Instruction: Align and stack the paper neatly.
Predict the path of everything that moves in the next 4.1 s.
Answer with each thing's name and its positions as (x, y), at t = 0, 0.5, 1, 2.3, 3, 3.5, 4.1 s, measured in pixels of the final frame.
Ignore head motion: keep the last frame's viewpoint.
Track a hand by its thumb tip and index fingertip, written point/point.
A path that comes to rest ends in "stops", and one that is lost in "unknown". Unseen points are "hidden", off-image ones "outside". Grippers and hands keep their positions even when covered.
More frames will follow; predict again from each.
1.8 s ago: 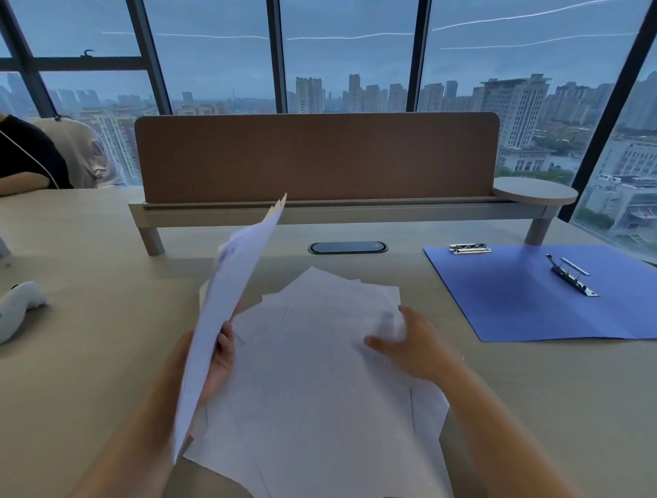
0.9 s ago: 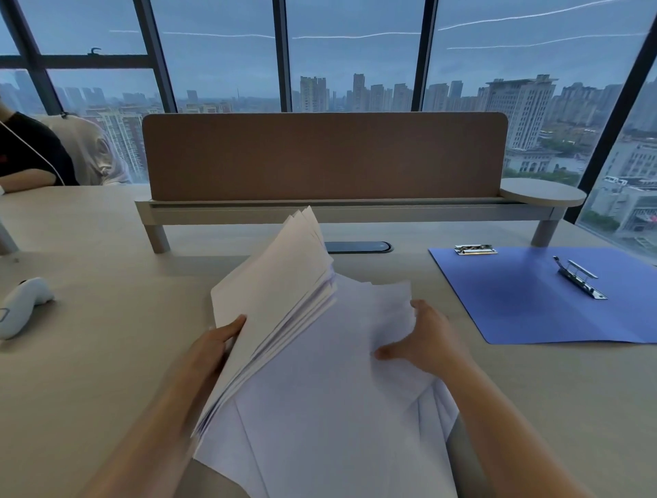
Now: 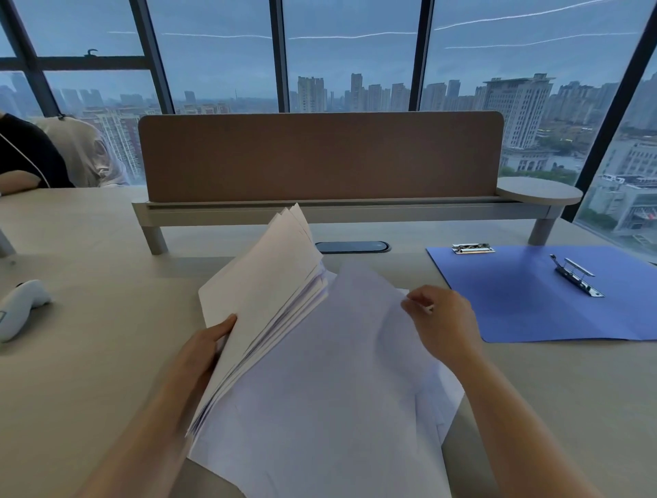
stack of white paper: (262, 303) (302, 355) (333, 368) (273, 311) (303, 362) (288, 339) (298, 339)
white paper sheet: (339, 380) (410, 366) hidden hidden hidden hidden hidden
white paper sheet: hidden hidden hidden (343, 396) (380, 324) (378, 308) (388, 293)
left hand: (236, 316)/(243, 322) (267, 329)/(271, 336) (289, 350)/(297, 335) (244, 319)/(259, 328) (261, 334)/(265, 330) (241, 318)/(245, 313) (245, 308)/(256, 303)
right hand: (405, 300)/(405, 308) (397, 317)/(393, 319) (411, 318)/(394, 309) (354, 342)/(388, 312) (362, 342)/(392, 323) (395, 308)/(388, 314) (389, 304)/(376, 305)

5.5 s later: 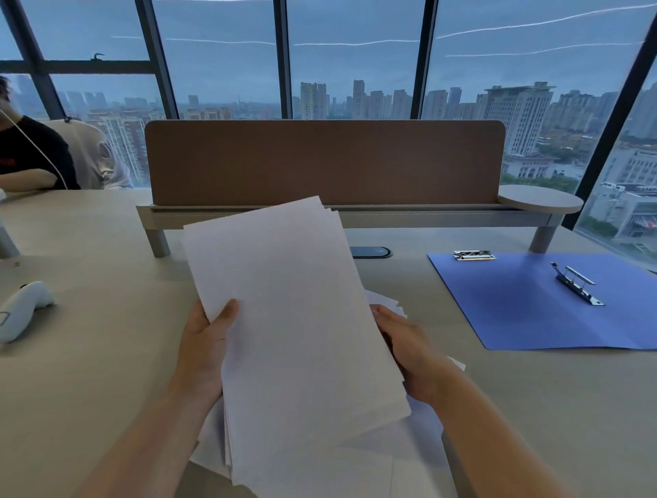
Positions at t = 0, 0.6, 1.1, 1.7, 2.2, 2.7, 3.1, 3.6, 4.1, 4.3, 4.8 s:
stack of white paper: (298, 329) (324, 281) (323, 278) (319, 275) (212, 264) (239, 277) (247, 279) (246, 275) (267, 283) (288, 289) (269, 284)
white paper sheet: hidden hidden hidden hidden (319, 380) (319, 380) (319, 380) (321, 364) (332, 352) (337, 361) (346, 351)
left hand: (239, 304)/(238, 286) (264, 256)/(246, 228) (285, 317)/(289, 308) (287, 325)/(288, 316) (230, 320)/(238, 308) (243, 313)/(250, 314) (248, 313)/(254, 315) (244, 313)/(252, 314) (259, 320)/(273, 323) (275, 328)/(286, 328) (250, 315)/(257, 316)
right hand: (367, 314)/(349, 320) (375, 288)/(374, 277) (368, 315)/(364, 311) (356, 332)/(354, 330) (347, 391)/(358, 326) (388, 302)/(405, 298) (383, 308)/(392, 311) (370, 351)/(369, 359) (385, 331)/(362, 328) (370, 322)/(358, 332) (369, 346)/(367, 333)

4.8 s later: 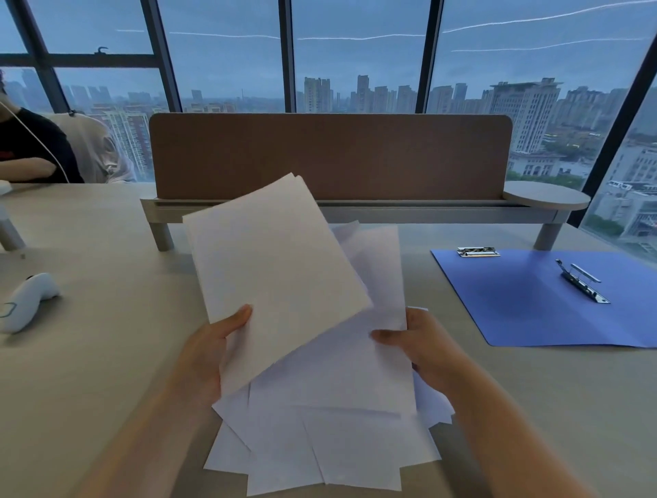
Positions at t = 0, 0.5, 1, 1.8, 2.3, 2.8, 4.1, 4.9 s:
stack of white paper: (272, 277) (308, 281) (323, 270) (323, 271) (261, 270) (262, 272) (295, 296) (278, 282)
white paper sheet: (349, 344) (398, 285) hidden hidden hidden hidden hidden hidden
white paper sheet: hidden hidden hidden hidden (337, 372) (340, 355) hidden hidden
left hand: (254, 308)/(260, 309) (284, 316)/(276, 311) (287, 289)/(236, 246) (282, 298)/(287, 299) (258, 309)/(261, 318) (255, 308)/(261, 322) (266, 320)/(262, 310) (255, 319)/(254, 326)
right hand: (372, 340)/(370, 328) (390, 293)/(374, 299) (382, 301)/(380, 283) (396, 276)/(395, 316) (377, 306)/(391, 308) (396, 320)/(422, 340) (393, 308)/(382, 302) (399, 299)/(415, 296)

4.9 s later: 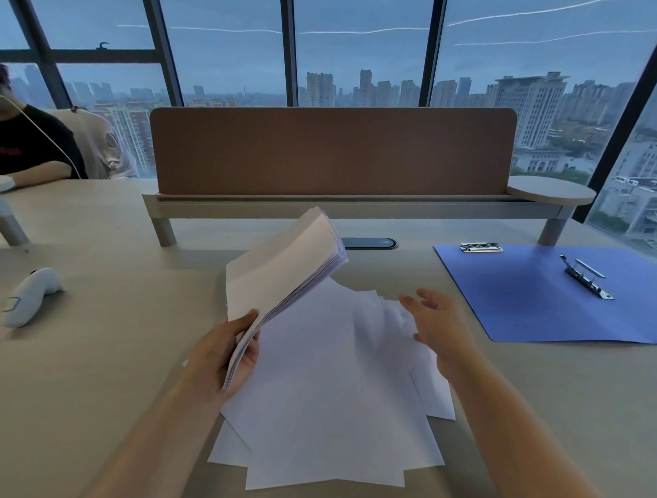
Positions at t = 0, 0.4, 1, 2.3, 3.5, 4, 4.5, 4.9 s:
stack of white paper: (279, 277) (280, 277) (286, 278) (318, 319) (295, 309) (295, 303) (272, 282) (274, 279)
white paper sheet: (318, 365) (304, 365) (309, 363) hidden (368, 274) hidden hidden hidden
white paper sheet: hidden hidden hidden hidden (326, 423) (326, 423) (326, 423) (336, 367)
left hand: (256, 314)/(255, 320) (260, 313)/(261, 313) (262, 315)/(262, 312) (272, 323)/(264, 302) (260, 307)/(262, 299) (254, 306)/(253, 293) (250, 313)/(257, 316) (250, 308)/(257, 312)
right hand: (401, 294)/(417, 291) (375, 319)/(400, 308) (372, 326)/(372, 319) (401, 299)/(383, 297) (382, 314)/(365, 306) (379, 302)/(364, 310) (378, 315)/(392, 309) (376, 329)/(399, 341)

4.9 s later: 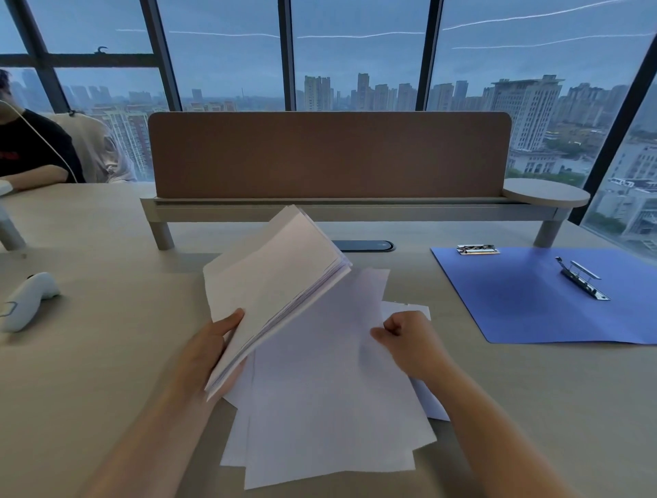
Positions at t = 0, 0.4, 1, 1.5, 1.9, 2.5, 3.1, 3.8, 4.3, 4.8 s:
stack of white paper: (272, 282) (281, 288) (314, 331) (324, 326) (324, 251) (277, 267) (269, 270) (286, 277) (318, 302) (332, 315)
white paper sheet: (334, 370) (353, 365) hidden hidden hidden hidden hidden hidden hidden hidden
white paper sheet: hidden hidden hidden hidden hidden (315, 376) (321, 350) (316, 370) (405, 345) hidden
left hand: (248, 311)/(255, 315) (249, 306)/(252, 300) (274, 323)/(279, 318) (282, 319)/(270, 290) (289, 274)/(285, 262) (258, 295)/(262, 301) (261, 306)/(269, 313) (267, 305)/(279, 315) (287, 314)/(291, 314) (288, 319)/(293, 310)
right hand: (374, 332)/(396, 344) (402, 305)/(409, 332) (389, 311)/(369, 311) (374, 298)/(362, 302) (376, 272)/(377, 256) (411, 282)/(405, 296) (373, 332)/(374, 327) (374, 333)/(381, 353) (393, 305)/(379, 297) (390, 304)/(370, 294)

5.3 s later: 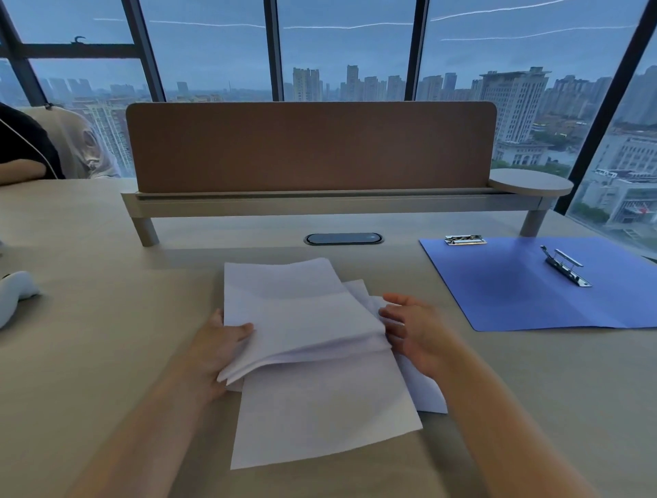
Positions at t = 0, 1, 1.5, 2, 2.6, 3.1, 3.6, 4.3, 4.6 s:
stack of white paper: (298, 313) (314, 318) (310, 312) (295, 294) (278, 273) (300, 302) (315, 330) (311, 305) (318, 213)
white paper sheet: (323, 395) (316, 418) hidden hidden hidden hidden hidden hidden hidden
white paper sheet: (423, 390) (423, 390) (423, 390) (323, 346) (334, 356) (329, 401) (303, 405) hidden hidden
left hand: (252, 328)/(253, 317) (264, 315)/(270, 308) (261, 313)/(246, 287) unknown
right hand: (387, 310)/(383, 300) (376, 301)/(358, 291) (375, 299)/(355, 299) (336, 336)/(360, 290) (338, 322)/(385, 309) (383, 325)/(376, 329) (371, 308)/(361, 325) (370, 335)/(365, 305) (378, 258)/(378, 223)

